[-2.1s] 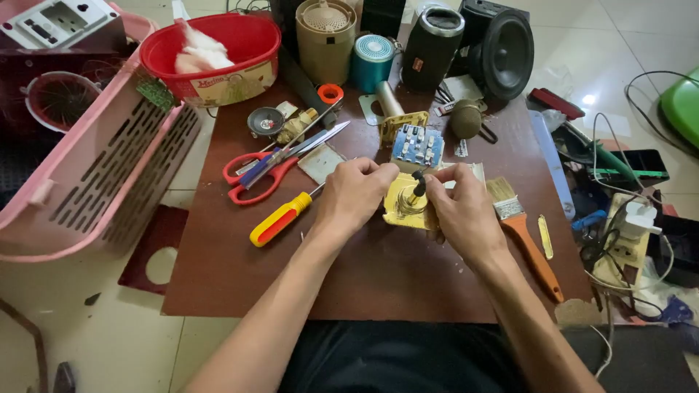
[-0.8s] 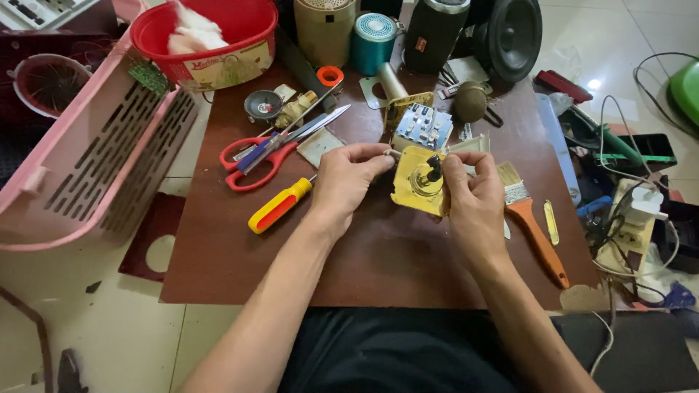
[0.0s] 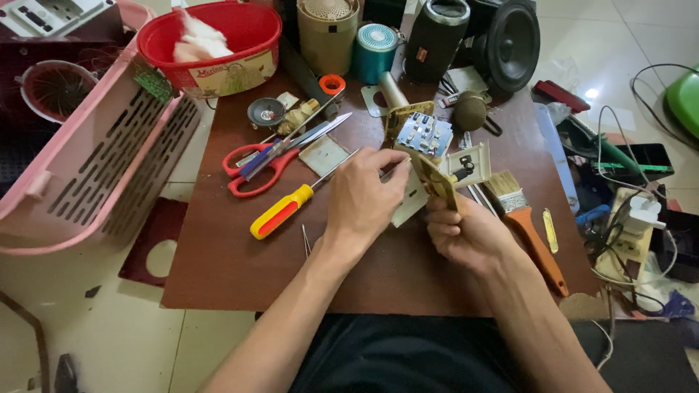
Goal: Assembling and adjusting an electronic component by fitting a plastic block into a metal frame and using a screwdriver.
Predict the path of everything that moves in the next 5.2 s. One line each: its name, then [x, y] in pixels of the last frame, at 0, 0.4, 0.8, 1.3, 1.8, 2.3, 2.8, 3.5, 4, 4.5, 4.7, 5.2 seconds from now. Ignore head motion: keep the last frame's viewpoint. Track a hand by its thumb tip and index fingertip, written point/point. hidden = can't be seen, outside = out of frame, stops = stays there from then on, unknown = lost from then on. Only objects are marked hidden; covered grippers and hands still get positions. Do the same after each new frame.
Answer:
gold square end plate with black-tipped stem: [434, 180] [435, 188] [426, 186] [418, 193] [419, 190] [415, 192] [412, 188] [416, 188] stops
left hand: [406, 164]/[408, 161] [390, 169]/[393, 169] [383, 169]/[384, 167] [405, 170]/[406, 177] [415, 171]/[407, 172] [397, 170]/[400, 177] [409, 161]/[409, 162] [407, 161]/[408, 157] [404, 165]/[405, 160] [404, 170]/[405, 165] [404, 170]/[405, 169] [396, 164]/[398, 168]
right hand: [433, 192]/[440, 195] [433, 189]/[436, 191] [448, 163]/[446, 163] [442, 169]/[443, 169] [443, 167]/[442, 166] [430, 173]/[440, 168] [403, 187]/[417, 159] [412, 188]/[413, 157] [411, 179]/[409, 157] [412, 189]/[414, 163] [411, 194]/[412, 166] [409, 190]/[403, 162]

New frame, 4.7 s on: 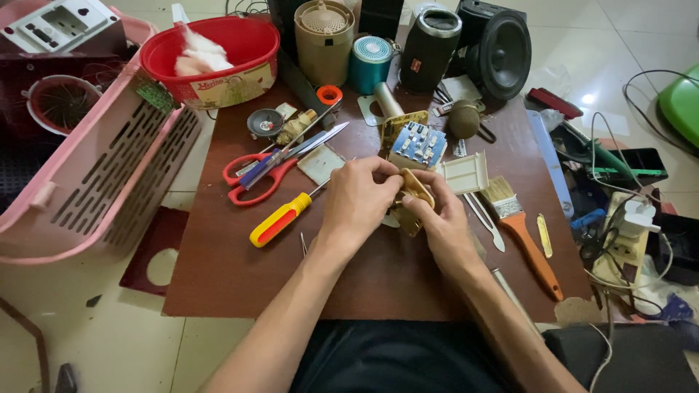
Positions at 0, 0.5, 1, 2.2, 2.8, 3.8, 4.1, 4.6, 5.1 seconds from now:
gold square end plate with black-tipped stem: [413, 201] [413, 198] [416, 203] [415, 205] [416, 205] [416, 208] [426, 189] [450, 183] [429, 206]
left hand: [399, 177]/[401, 176] [392, 171]/[394, 175] [389, 176]/[395, 179] [396, 180]/[398, 180] [398, 181]/[393, 184] [390, 183]/[386, 187] [333, 163]/[326, 162] [343, 165]/[347, 164] [372, 231]/[367, 217]
right hand: [406, 200]/[407, 173] [404, 196]/[398, 169] [413, 189]/[402, 171] [404, 193]/[398, 179] [406, 190]/[402, 172] [412, 188]/[405, 187] [446, 163]/[435, 172] [473, 164]/[466, 169] [460, 172]/[463, 165]

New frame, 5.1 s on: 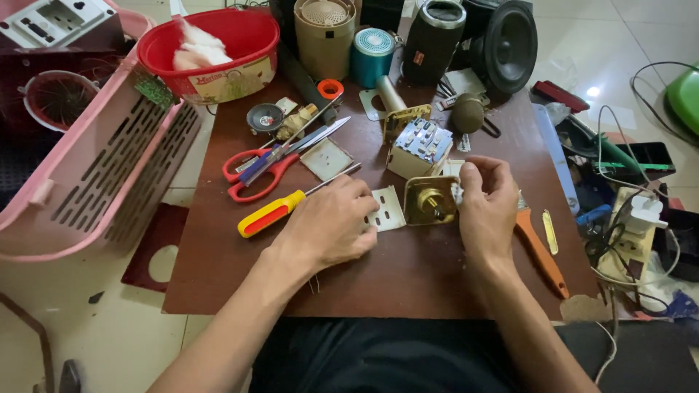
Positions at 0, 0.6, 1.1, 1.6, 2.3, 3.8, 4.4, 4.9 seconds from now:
boxy device body with blue circuit board: [419, 147] [419, 147] [419, 147] [422, 168] [415, 175] [415, 172] [412, 171] [408, 169]
white slotted plastic cover: [382, 210] [373, 171] [436, 135] [425, 151] [416, 161] [416, 159] [413, 158] [408, 158]
left hand: [375, 228]/[370, 214] [353, 158]/[369, 159] [400, 124]/[403, 112] [392, 168]/[398, 142] [402, 186]/[392, 141] [410, 182]/[390, 146] [417, 182]/[398, 141] [420, 182]/[402, 142]
right hand: [465, 168]/[468, 161] [439, 167]/[432, 156] [462, 141]/[463, 136] [439, 153]/[444, 140] [431, 162]/[436, 136] [430, 159]/[434, 135] [432, 158]/[428, 135] [412, 153]/[425, 145]

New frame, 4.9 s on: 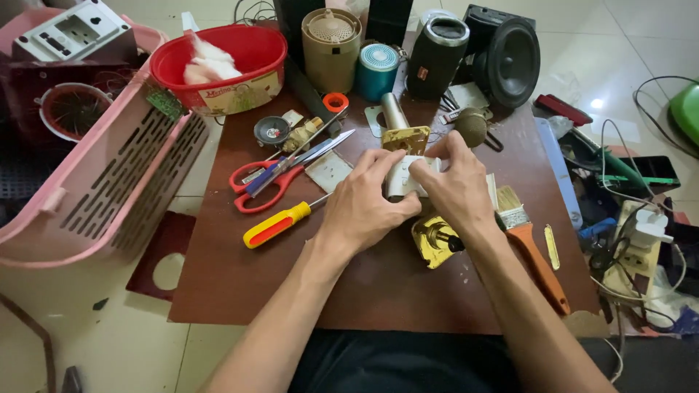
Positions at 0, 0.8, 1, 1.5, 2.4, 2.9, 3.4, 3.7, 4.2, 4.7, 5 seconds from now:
gold square end plate with black-tipped stem: [436, 240] [436, 240] [436, 240] [436, 240] [426, 236] [419, 231] [413, 233] [414, 233] [407, 209] [412, 209] [414, 206]
left hand: [422, 195]/[404, 155] [417, 196]/[400, 150] [415, 197]/[399, 150] [404, 192]/[379, 169] [400, 185]/[382, 157] [384, 191]/[382, 156] [378, 192]/[384, 160] [377, 193]/[385, 161] [372, 193]/[388, 166] [374, 194]/[386, 163] [384, 211]/[382, 155]
right hand: [415, 166]/[428, 157] [427, 207]/[437, 148] [431, 208]/[435, 152] [418, 205]/[433, 155] [445, 224]/[439, 207] [445, 223]/[443, 204] [436, 230]/[434, 220] [424, 231]/[423, 218] [426, 211]/[433, 199] [433, 207]/[456, 182] [433, 206]/[451, 174]

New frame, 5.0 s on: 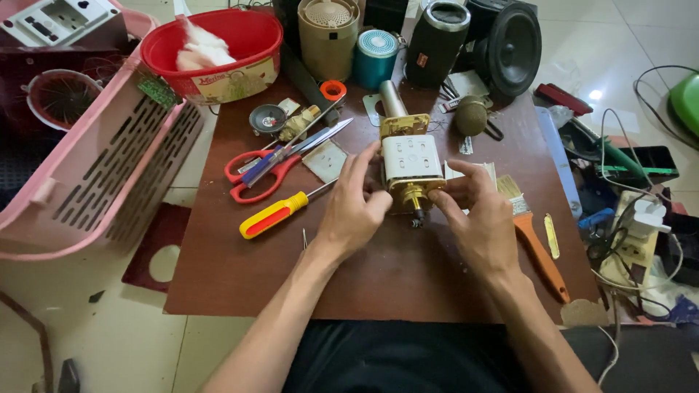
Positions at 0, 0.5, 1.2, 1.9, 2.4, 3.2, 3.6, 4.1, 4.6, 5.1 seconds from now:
left hand: [383, 200]/[381, 144] [393, 200]/[386, 126] [409, 197]/[413, 136] [417, 184]/[417, 140] [423, 207]/[399, 133] [421, 205]/[400, 133] [419, 204]/[398, 131] [418, 205]/[398, 132] [425, 193]/[398, 132] [428, 181]/[396, 127]
right hand: [433, 195]/[452, 163] [432, 186]/[442, 175] [430, 187]/[443, 151] [425, 187]/[432, 150] [424, 184]/[435, 151] [439, 172]/[421, 144] [424, 170]/[424, 151] [423, 178]/[425, 150] [428, 194]/[426, 151] [429, 191]/[426, 149]

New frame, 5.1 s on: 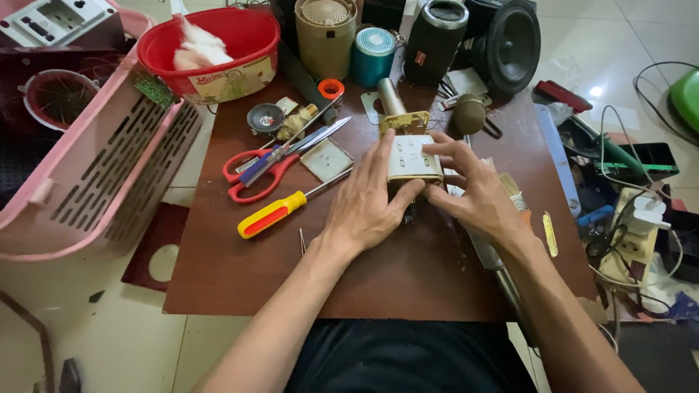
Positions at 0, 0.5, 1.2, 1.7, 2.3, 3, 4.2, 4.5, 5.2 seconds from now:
gold square end plate with black-tipped stem: [414, 187] [415, 181] [411, 186] [405, 185] [408, 177] [459, 175] [454, 175] [442, 181] [407, 221]
boxy device body with blue circuit board: [413, 165] [410, 165] [409, 182] [405, 181] [406, 180] [433, 169] [430, 177] [416, 182] [416, 193]
white slotted plastic cover: [414, 156] [410, 155] hidden hidden hidden [439, 145] [429, 151] [426, 160] [419, 182]
left hand: [424, 181]/[393, 127] [412, 179]/[382, 137] [411, 167]/[390, 162] [411, 163]/[403, 150] [401, 163]/[400, 149] [463, 161]/[427, 146] [425, 154]/[445, 143] [415, 151]/[432, 146] [409, 179]/[406, 163]
right hand: [426, 191]/[423, 148] [422, 183]/[423, 149] [423, 155]/[418, 165] [426, 152]/[417, 162] [421, 141]/[415, 165] [475, 151]/[448, 160] [469, 147]/[436, 156] [452, 151]/[428, 159] [418, 202]/[422, 163]

